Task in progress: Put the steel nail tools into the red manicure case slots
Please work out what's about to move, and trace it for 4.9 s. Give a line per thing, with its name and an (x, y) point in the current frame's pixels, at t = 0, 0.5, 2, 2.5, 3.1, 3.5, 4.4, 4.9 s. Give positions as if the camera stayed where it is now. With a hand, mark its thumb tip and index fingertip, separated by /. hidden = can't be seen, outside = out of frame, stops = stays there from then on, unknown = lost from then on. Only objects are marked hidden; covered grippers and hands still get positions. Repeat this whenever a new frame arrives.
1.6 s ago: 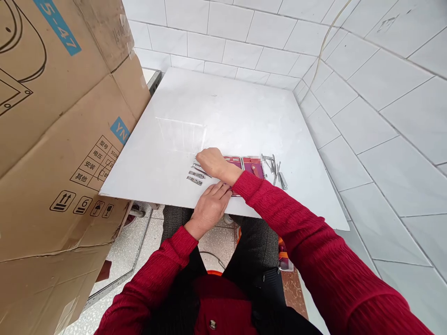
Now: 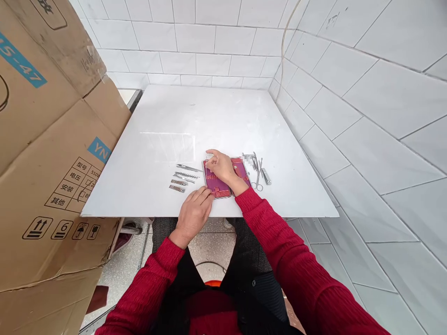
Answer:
slim steel nail pick: (207, 161) (206, 166) (206, 175) stops
right hand: (209, 164)/(204, 156) (208, 165)/(202, 159) (209, 167)/(206, 169) (209, 166)/(205, 169) (194, 177)/(193, 182) (191, 178)/(191, 181) (196, 171)/(196, 173) (194, 177)/(192, 181)

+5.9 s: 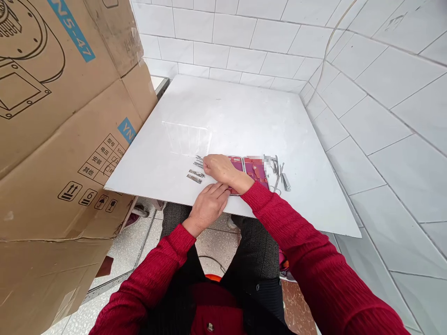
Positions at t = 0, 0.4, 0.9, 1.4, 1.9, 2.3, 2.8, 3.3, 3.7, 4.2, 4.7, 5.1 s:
thin steel cuticle tool: (203, 166) (226, 158) (226, 160) (226, 164) (227, 168) (227, 171) stops
steel cuticle pusher: (199, 164) (199, 164) (199, 164) (199, 164) (199, 164) (199, 164) (199, 164) (199, 164) (199, 164) (200, 161) (200, 161) (225, 158)
right hand: (208, 167)/(206, 169) (227, 160)/(222, 149) (225, 160)/(223, 150) (230, 156)/(222, 156) (230, 158)/(222, 159) (230, 160)/(223, 160) (230, 160)/(224, 159) (211, 162)/(209, 168) (212, 162)/(209, 166) (208, 162)/(207, 165) (208, 164)/(206, 166) (224, 158)/(224, 152)

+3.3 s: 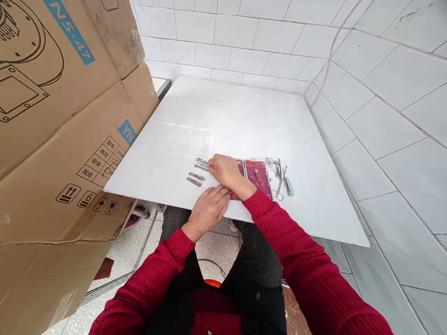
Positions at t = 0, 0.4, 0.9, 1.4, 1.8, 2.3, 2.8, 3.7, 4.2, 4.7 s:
steel cuticle pusher: (201, 165) (201, 165) (201, 163) (201, 163) (226, 161) (228, 163) (228, 170) (228, 173) stops
right hand: (212, 165)/(210, 171) (213, 165)/(210, 169) (209, 164)/(208, 168) (208, 167)/(207, 169) (225, 161)/(225, 155) (230, 162)/(227, 152) (232, 161)/(225, 162) (231, 162)/(225, 162) (236, 156)/(231, 156) (242, 155)/(238, 155)

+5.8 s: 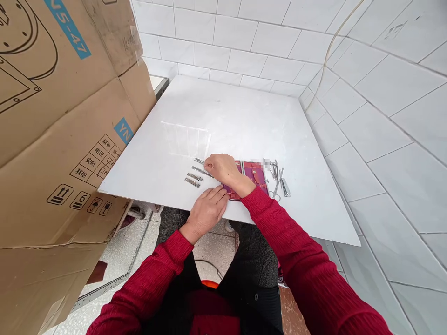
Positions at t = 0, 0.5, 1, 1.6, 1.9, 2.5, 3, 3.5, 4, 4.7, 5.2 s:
right hand: (209, 166)/(207, 171) (207, 170)/(204, 174) (213, 165)/(210, 170) (235, 163)/(232, 166) (216, 172)/(213, 175) (212, 170)/(212, 173) (214, 170)/(213, 175) (209, 168)/(211, 172) (208, 169)/(208, 171) (206, 170)/(206, 170) (206, 174)/(205, 173)

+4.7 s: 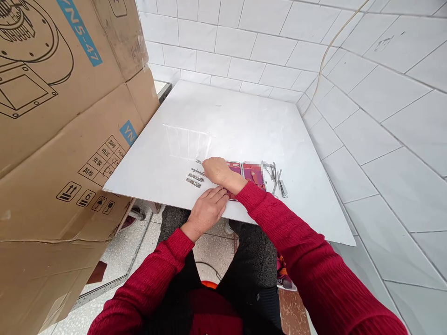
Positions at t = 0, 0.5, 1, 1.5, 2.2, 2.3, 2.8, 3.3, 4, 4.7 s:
flat steel nail file: (201, 164) (201, 164) (227, 162) (233, 161) (233, 161) (232, 161) (231, 163) (229, 165) (227, 167) (226, 171)
right hand: (207, 171)/(207, 171) (207, 175)/(206, 174) (228, 164)/(229, 166) (232, 162)/(233, 154) (234, 158)/(233, 150) (234, 159)/(232, 151) (235, 162)/(230, 153) (234, 160)/(230, 151) (235, 160)/(230, 157) (237, 162)/(229, 159)

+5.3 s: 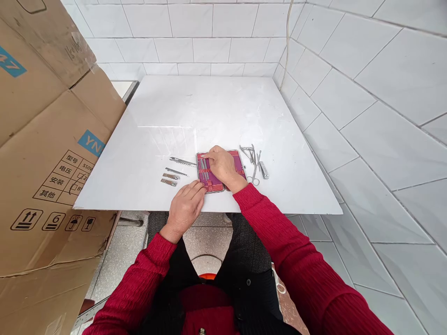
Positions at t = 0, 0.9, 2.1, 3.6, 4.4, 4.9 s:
pointed steel nail tool: (176, 171) (176, 171) hidden (208, 165) (208, 169) hidden
right hand: (212, 158)/(202, 159) (200, 160)/(198, 162) (183, 171)/(184, 172) (208, 155)/(201, 155) (209, 156)/(203, 157) (195, 165)/(194, 169)

